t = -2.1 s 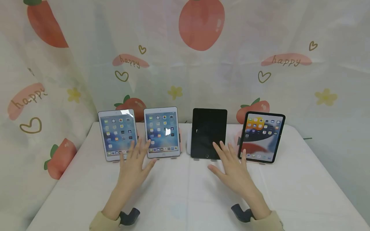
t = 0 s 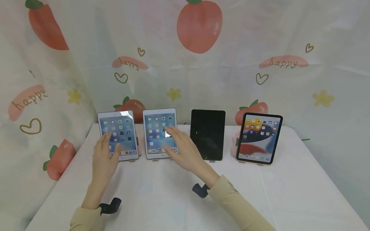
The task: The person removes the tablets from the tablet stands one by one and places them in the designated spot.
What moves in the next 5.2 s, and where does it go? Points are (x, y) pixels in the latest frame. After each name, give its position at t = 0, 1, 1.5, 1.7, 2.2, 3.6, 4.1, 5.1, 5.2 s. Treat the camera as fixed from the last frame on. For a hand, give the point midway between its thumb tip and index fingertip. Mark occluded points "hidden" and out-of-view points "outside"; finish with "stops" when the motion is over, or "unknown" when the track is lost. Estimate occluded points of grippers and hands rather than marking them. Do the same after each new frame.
left hand: (122, 139) (111, 130) (109, 129) (107, 127) (104, 123) (105, 121) (104, 121) stops
right hand: (172, 137) (153, 131) (145, 126) (144, 124) (141, 119) (140, 116) (139, 117) (137, 120) (137, 120)

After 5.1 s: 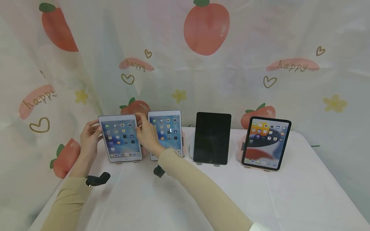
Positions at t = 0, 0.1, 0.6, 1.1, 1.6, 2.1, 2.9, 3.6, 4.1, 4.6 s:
white tablet: (121, 139) (120, 139) (118, 141) (117, 149) (118, 159) (118, 170) (118, 180) (118, 187) (118, 191) (118, 193)
left hand: (109, 123) (108, 123) (105, 125) (105, 131) (106, 137) (109, 146) (111, 156) (112, 163) (112, 167) (112, 170)
right hand: (142, 121) (142, 121) (140, 123) (142, 129) (143, 137) (144, 146) (145, 155) (145, 162) (146, 165) (146, 168)

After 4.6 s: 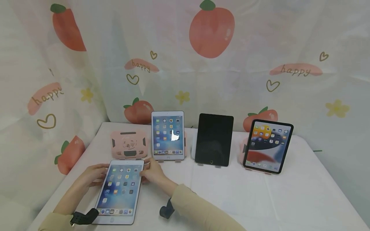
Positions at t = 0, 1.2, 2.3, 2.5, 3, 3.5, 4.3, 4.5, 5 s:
left hand: (114, 168) (116, 168) (125, 161) (131, 159) (140, 154) (147, 145) (149, 139) (150, 136) (154, 130)
right hand: (148, 167) (150, 168) (152, 170) (155, 169) (168, 161) (176, 152) (185, 141) (188, 137) (190, 127)

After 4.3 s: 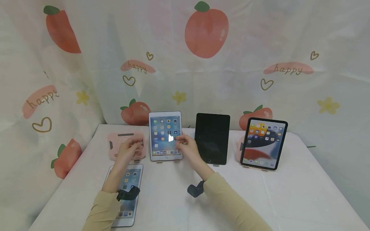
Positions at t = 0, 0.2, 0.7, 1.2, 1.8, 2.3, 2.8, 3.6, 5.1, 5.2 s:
left hand: (147, 140) (148, 137) (152, 131) (153, 127) (153, 123) (155, 120) (156, 120) (155, 121) (154, 123) (154, 124)
right hand: (183, 141) (186, 137) (188, 127) (189, 122) (188, 119) (187, 118) (188, 118) (188, 118) (189, 121) (189, 121)

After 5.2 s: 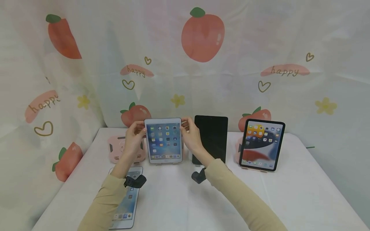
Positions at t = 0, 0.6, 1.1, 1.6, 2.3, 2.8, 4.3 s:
white tablet: (164, 141) (161, 145) (160, 153) (161, 164) (162, 179) (161, 186) (162, 191)
left hand: (153, 126) (149, 129) (147, 136) (148, 145) (150, 156) (151, 162) (153, 168)
right hand: (187, 123) (185, 127) (184, 134) (186, 143) (187, 154) (187, 160) (185, 167)

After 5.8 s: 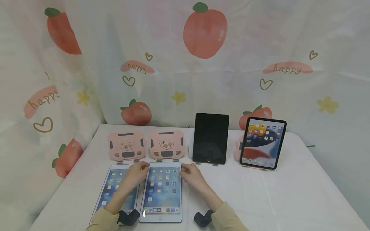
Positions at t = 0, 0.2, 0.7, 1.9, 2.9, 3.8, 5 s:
left hand: (156, 165) (159, 165) (171, 162) (188, 153) (196, 143) (197, 131) (202, 119)
right hand: (187, 168) (187, 168) (191, 167) (216, 157) (230, 144) (236, 131) (236, 120)

